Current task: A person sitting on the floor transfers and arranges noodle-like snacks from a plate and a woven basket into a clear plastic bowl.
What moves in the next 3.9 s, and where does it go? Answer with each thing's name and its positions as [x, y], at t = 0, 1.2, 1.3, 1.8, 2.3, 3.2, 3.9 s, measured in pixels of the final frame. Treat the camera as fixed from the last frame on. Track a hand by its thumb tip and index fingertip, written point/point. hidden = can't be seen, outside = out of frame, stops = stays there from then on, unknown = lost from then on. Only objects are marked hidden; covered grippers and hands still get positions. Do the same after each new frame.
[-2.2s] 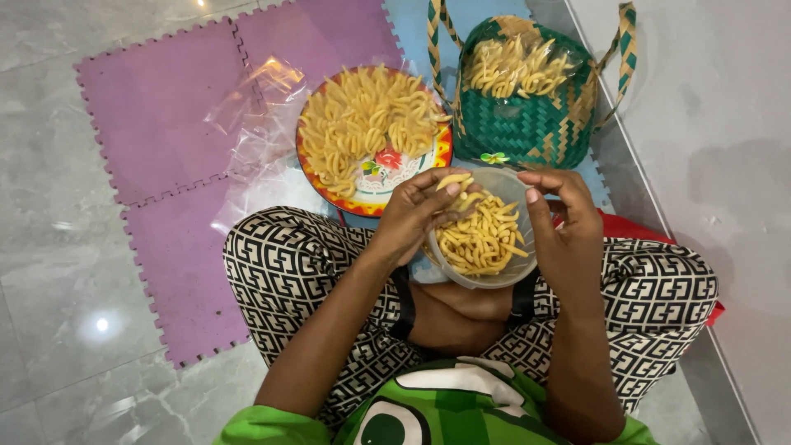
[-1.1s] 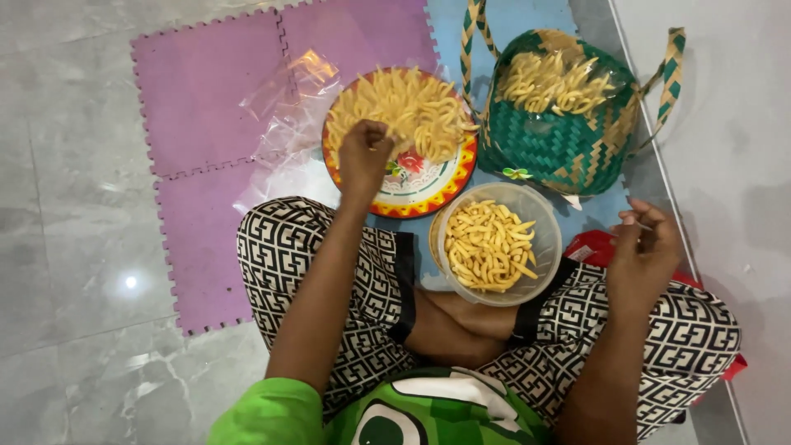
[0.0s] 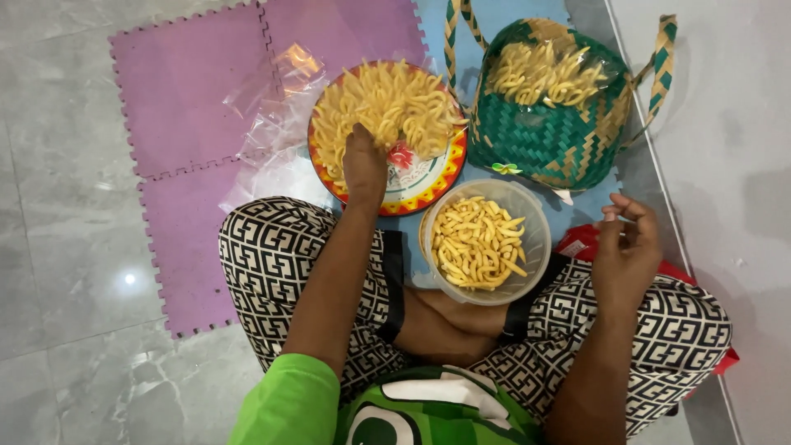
left hand: [378, 151]/[368, 137] [398, 180]/[403, 163] [403, 186]/[402, 170] [394, 188]/[385, 157] [384, 191]/[372, 162] [387, 202]/[377, 190] [378, 188]/[370, 185]
right hand: [609, 223]/[615, 198] [603, 218]/[609, 197] [603, 219]/[608, 197] [602, 222]/[604, 197] [598, 220]/[599, 197] stops

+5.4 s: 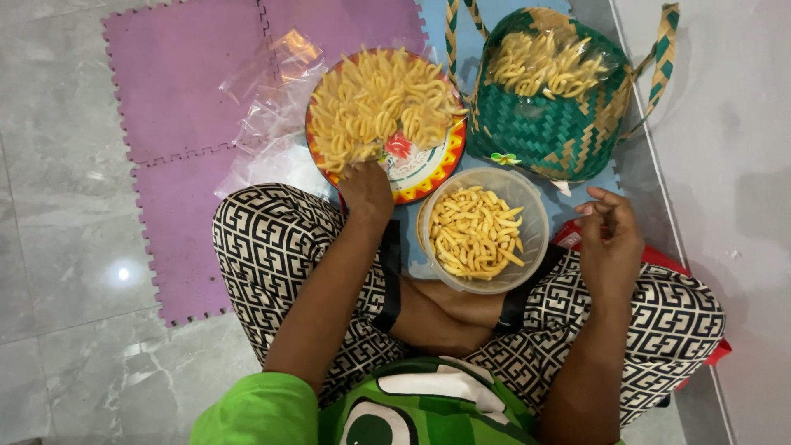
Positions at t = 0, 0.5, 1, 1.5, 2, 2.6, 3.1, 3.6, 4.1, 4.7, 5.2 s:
left hand: [370, 168]/[369, 172] [374, 171]/[371, 172] [367, 171]/[365, 171] [310, 155]/[308, 147] [326, 163]/[318, 145] [319, 137]/[323, 137] [318, 135]/[322, 138] [318, 138]/[320, 139] [335, 143]/[337, 146] [340, 148]/[340, 143] [330, 144]/[330, 141]
right hand: [593, 211]/[590, 194] [594, 208]/[590, 191] [565, 203]/[540, 206] [360, 174]/[367, 151] [351, 171]/[369, 145] [350, 168]/[370, 149] [351, 177]/[372, 155] [355, 179]/[379, 157] [357, 172]/[381, 152] [348, 167]/[366, 141] [358, 168]/[374, 152]

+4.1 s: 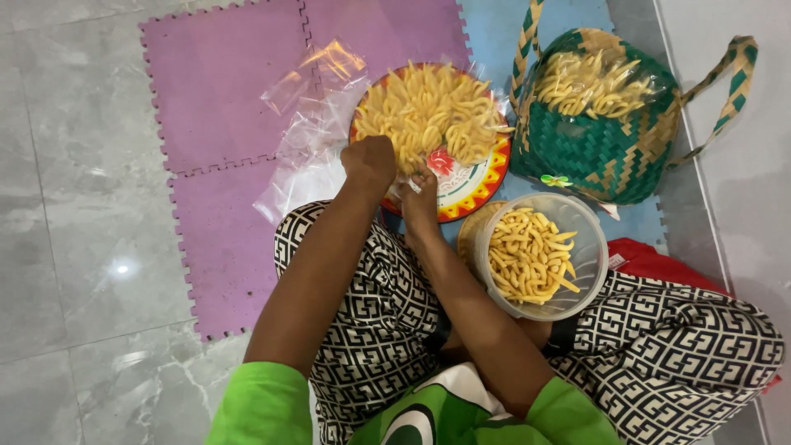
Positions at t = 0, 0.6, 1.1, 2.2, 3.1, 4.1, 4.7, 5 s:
left hand: [380, 156]/[380, 159] [383, 161]/[382, 156] [375, 157]/[373, 155] [356, 148]/[357, 149] [350, 134]/[347, 134] [356, 134]/[350, 135] stops
right hand: [401, 186]/[424, 167] [394, 180]/[411, 156] [402, 182]/[416, 166] [403, 193]/[423, 175] [421, 188]/[443, 150] [420, 171]/[449, 135] [412, 198]/[402, 167] [403, 188]/[400, 177]

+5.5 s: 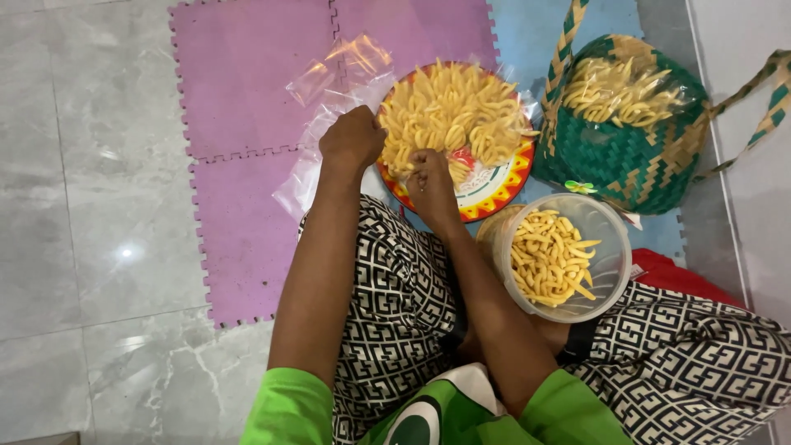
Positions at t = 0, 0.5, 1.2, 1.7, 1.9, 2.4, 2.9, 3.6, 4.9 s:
left hand: [381, 131]/[371, 131] [378, 131]/[368, 130] [379, 133]/[368, 131] [379, 134]/[368, 132] [380, 133]/[367, 131] [381, 134]/[372, 132] [379, 134]/[370, 132] [301, 105]/[311, 103] [329, 139]/[321, 135]
right hand: [414, 178]/[412, 158] [417, 187]/[422, 147] [429, 184]/[435, 143] [451, 184]/[460, 146] [447, 180]/[465, 145] [439, 162]/[458, 135] [443, 171]/[469, 133] [474, 219]/[489, 221] [667, 249]/[718, 217]

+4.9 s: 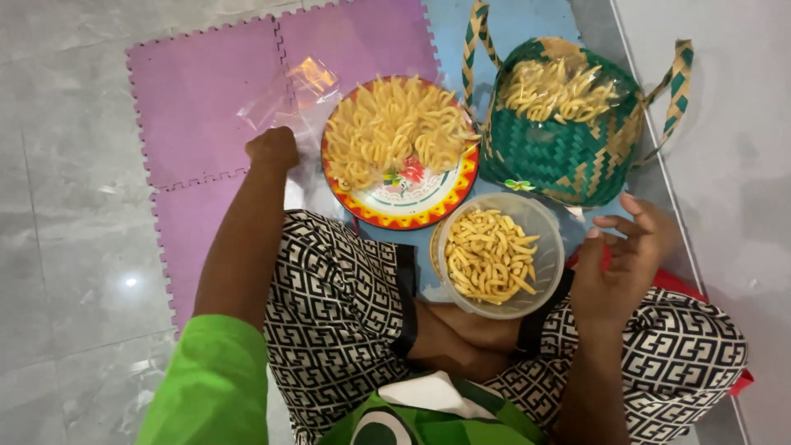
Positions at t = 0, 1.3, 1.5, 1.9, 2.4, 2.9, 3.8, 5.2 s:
small clear plastic bag: [294, 158] [472, 188] [475, 194] [481, 205] [485, 210] [501, 219] [502, 220] [501, 200]
curved yellow snack stick: hidden hidden hidden [546, 202] [541, 220] [520, 217] [505, 225] [496, 200]
left hand: [291, 154]/[284, 150] [478, 186]/[480, 174] [481, 190]/[487, 179] [485, 199]/[492, 189] [483, 208]/[493, 203] [496, 220]/[507, 212] [495, 207]/[509, 203] [485, 195]/[489, 181]
right hand: [590, 236]/[626, 202] [455, 228]/[463, 217] [471, 234]/[476, 223] [559, 220]/[564, 206] [561, 236]/[566, 215] [538, 218]/[532, 211] [529, 234]/[508, 211] [538, 216]/[533, 186]

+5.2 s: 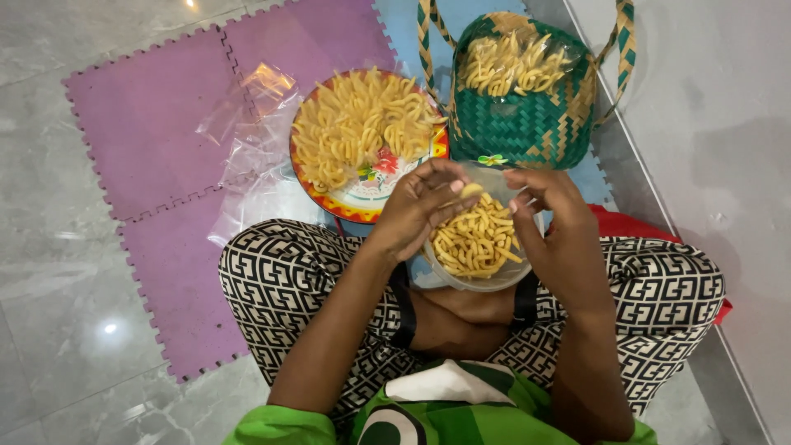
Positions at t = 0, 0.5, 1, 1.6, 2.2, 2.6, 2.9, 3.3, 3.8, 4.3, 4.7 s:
small clear plastic bag: [476, 189] [452, 170] [454, 173] [457, 176] [478, 195] [479, 200] [480, 196] [452, 174] [457, 179] [461, 183] [475, 193]
curved yellow snack stick: [471, 189] [451, 168] [453, 171] [454, 173] [480, 199] [480, 204] [477, 201] [451, 179] [457, 184] [459, 188] [472, 197]
curved yellow snack stick: hidden hidden hidden [517, 175] [484, 187] [474, 196] [473, 191] [449, 169] [454, 174] [458, 178] [470, 187]
curved yellow snack stick: hidden hidden hidden hidden hidden hidden hidden hidden hidden [503, 204] [494, 189]
left hand: [459, 186]/[462, 172] [437, 169]/[436, 145] [438, 172]/[437, 145] [439, 176]/[438, 146] [468, 203]/[470, 163] [470, 206]/[474, 166] [465, 199]/[469, 161] [436, 176]/[436, 144] [441, 179]/[443, 148] [444, 183]/[446, 151] [458, 191]/[462, 159]
right hand: [513, 199]/[504, 171] [435, 235]/[437, 221] [442, 233]/[454, 220] [542, 191]/[547, 180] [505, 196]/[510, 192] [508, 204]/[489, 195] [522, 205]/[487, 187] [466, 243]/[457, 233] [441, 255]/[446, 250] [516, 212]/[520, 204] [508, 196]/[518, 190]

